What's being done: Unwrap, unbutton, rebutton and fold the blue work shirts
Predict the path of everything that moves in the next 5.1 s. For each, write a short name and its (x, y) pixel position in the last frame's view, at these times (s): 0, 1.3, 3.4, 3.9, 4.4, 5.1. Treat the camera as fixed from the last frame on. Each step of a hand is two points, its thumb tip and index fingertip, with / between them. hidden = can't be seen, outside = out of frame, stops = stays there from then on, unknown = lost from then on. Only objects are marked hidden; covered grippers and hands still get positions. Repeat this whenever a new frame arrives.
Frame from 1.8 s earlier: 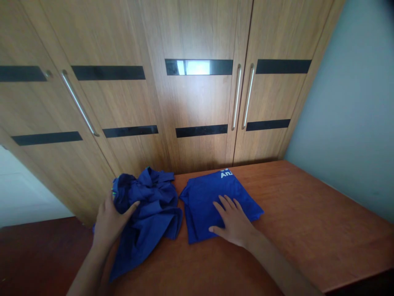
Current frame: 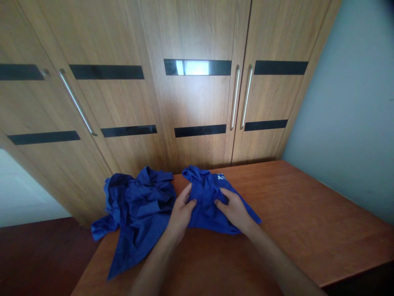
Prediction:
blue work shirt with reflective stripe: (212, 204) (221, 220) (211, 212) (211, 215) (212, 215) (216, 212)
left hand: (198, 201)/(197, 181) (203, 246)/(212, 226) (131, 182)/(132, 182) (144, 193)/(148, 190) (152, 187)/(155, 181) (181, 197)/(183, 193)
right hand: (215, 201)/(209, 193) (261, 223)/(248, 217) (276, 171)/(276, 166) (240, 197)/(238, 185) (243, 187)/(239, 187) (260, 191)/(255, 184)

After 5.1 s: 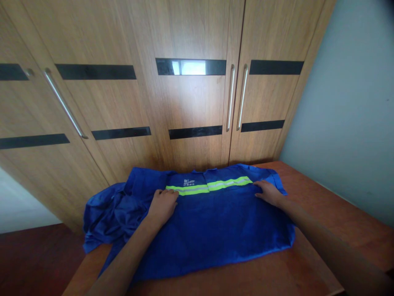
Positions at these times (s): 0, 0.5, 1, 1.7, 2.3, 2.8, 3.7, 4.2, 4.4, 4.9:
blue work shirt with reflective stripe: (212, 218) (213, 221) (217, 235) (216, 223) stops
left hand: (175, 202)/(178, 199) (143, 258)/(146, 268) unknown
right hand: (257, 194)/(253, 187) (304, 214)/(296, 206) (276, 289)/(255, 253) (228, 220)/(219, 214) (227, 233)/(223, 237) (225, 228)/(224, 237) (228, 229)/(223, 233) (229, 235)/(223, 231) (228, 237)/(221, 233) (228, 230)/(224, 232)

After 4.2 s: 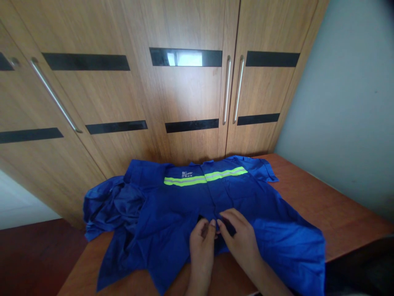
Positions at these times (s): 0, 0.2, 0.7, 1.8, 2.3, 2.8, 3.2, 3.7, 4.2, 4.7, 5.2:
left hand: (217, 219)/(217, 226) (217, 219)/(217, 219) (219, 222)/(217, 232) (196, 257)/(202, 257) unknown
right hand: (223, 221)/(218, 217) (223, 222)/(216, 219) (223, 216)/(219, 218) (252, 201)/(252, 206) (232, 235)/(217, 226) (228, 216)/(230, 216) (228, 213)/(224, 214) (223, 226)/(223, 227) (219, 250)/(222, 256) (221, 232)/(219, 233) (216, 204)/(213, 205)

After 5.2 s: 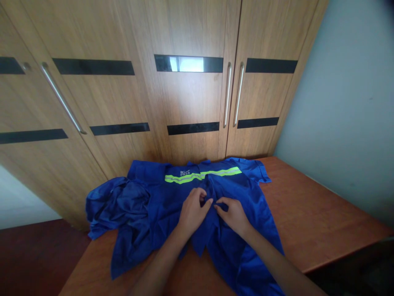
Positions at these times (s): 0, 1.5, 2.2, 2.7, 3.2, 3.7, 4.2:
left hand: (210, 196)/(208, 194) (207, 217)/(215, 218) (208, 222)/(217, 223) (190, 225)/(198, 217) (201, 229)/(209, 215) (217, 211)/(221, 210) (214, 210)/(219, 204)
right hand: (216, 205)/(213, 207) (214, 212)/(210, 212) (216, 211)/(216, 215) (250, 199)/(248, 199) (236, 200)/(232, 195) (234, 195)/(229, 195) (225, 210)/(218, 204)

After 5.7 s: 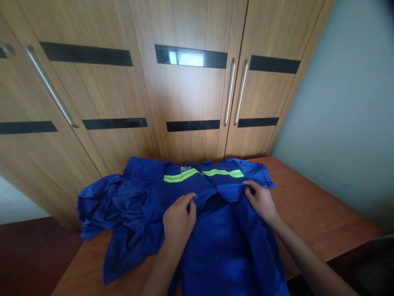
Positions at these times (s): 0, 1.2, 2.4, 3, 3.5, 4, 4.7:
left hand: (192, 201)/(196, 196) (209, 197)/(218, 194) (190, 189)/(192, 194) (208, 191)/(210, 178) (201, 189)/(206, 186) (199, 188)/(205, 184) (188, 188)/(195, 189)
right hand: (248, 189)/(241, 184) (219, 194)/(216, 194) (210, 189)/(208, 187) (210, 182)/(207, 185) (209, 188)/(205, 188) (215, 181)/(211, 179) (226, 183)/(218, 179)

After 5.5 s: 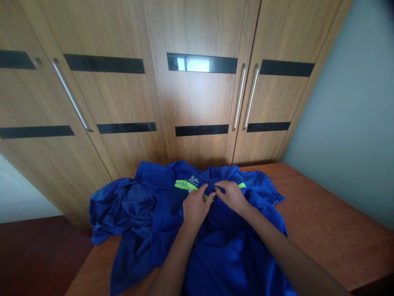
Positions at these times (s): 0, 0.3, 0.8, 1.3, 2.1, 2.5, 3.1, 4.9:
blue work shirt with reflective stripe: (214, 224) (214, 225) (214, 224) (215, 227) (217, 229) (219, 224) (206, 183) (134, 203)
left hand: (211, 194)/(208, 186) (206, 195)/(209, 191) (191, 183)/(192, 180) (151, 197)/(151, 197) (177, 204)/(182, 195) (194, 201)/(199, 190) (189, 164)/(178, 150) (152, 204)/(149, 190)
right hand: (216, 189)/(211, 188) (213, 192)/(209, 193) (239, 166)/(238, 167) (262, 208)/(259, 190) (238, 209)/(237, 190) (230, 194)/(225, 189) (216, 171)/(209, 155) unknown

